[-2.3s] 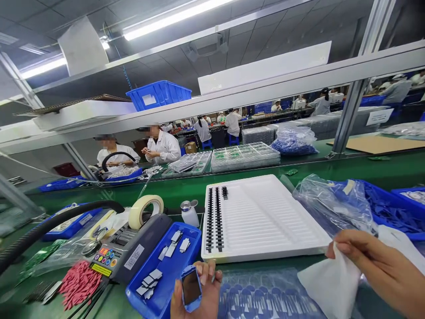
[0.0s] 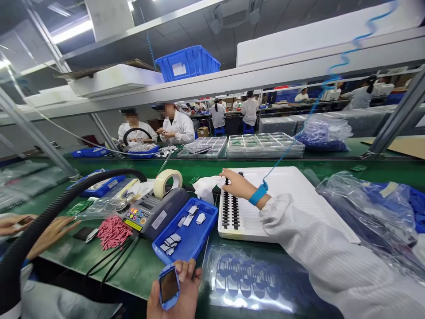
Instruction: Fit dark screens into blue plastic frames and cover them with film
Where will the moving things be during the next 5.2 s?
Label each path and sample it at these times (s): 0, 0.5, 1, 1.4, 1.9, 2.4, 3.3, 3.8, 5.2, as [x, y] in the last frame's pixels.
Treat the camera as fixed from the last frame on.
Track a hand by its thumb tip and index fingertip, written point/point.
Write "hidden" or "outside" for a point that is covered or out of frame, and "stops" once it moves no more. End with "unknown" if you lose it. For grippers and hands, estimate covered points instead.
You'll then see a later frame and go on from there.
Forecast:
blue plastic frame with dark screen: [169, 286] [173, 290] [153, 308] [146, 300] [174, 292] [275, 308] [269, 287] [267, 278] [290, 306]
small white-backed screen module: [201, 218] [201, 218] [205, 223] [210, 228] [219, 238] [325, 289] [271, 236] [276, 234] [301, 290]
left hand: [154, 276]/[173, 271] [156, 279]/[176, 278] [135, 297]/[160, 290] [127, 291]/[153, 282] [157, 279]/[180, 274] [260, 286]/[278, 290] unknown
right hand: [219, 184]/[218, 176] [242, 197]/[239, 191] unknown

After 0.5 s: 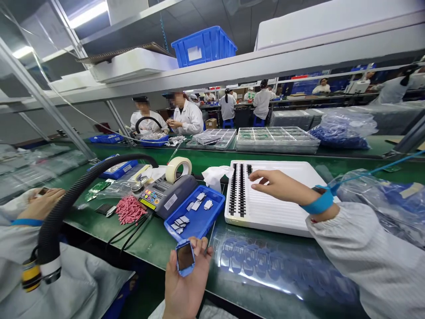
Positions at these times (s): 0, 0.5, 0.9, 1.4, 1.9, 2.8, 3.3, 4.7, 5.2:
blue plastic frame with dark screen: [185, 258] [169, 269] [163, 263] [186, 259] [279, 279] [273, 264] [271, 257] [293, 279] [293, 281]
small white-backed screen module: [208, 205] [213, 209] [218, 213] [227, 220] [328, 270] [277, 224] [282, 222] [304, 268] [304, 269]
left hand: [171, 247]/[188, 249] [154, 258]/[174, 257] [147, 253]/[167, 251] [173, 246]/[191, 246] [266, 259]/[282, 266] unknown

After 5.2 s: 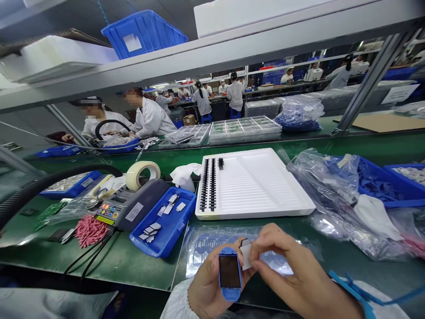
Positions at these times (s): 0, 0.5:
blue plastic frame with dark screen: [230, 272] [209, 264]
small white-backed screen module: [247, 255] [230, 248]
left hand: [216, 254]/[240, 264] [197, 249]/[218, 255]
right hand: [259, 260]/[255, 252] [293, 296]/[291, 298]

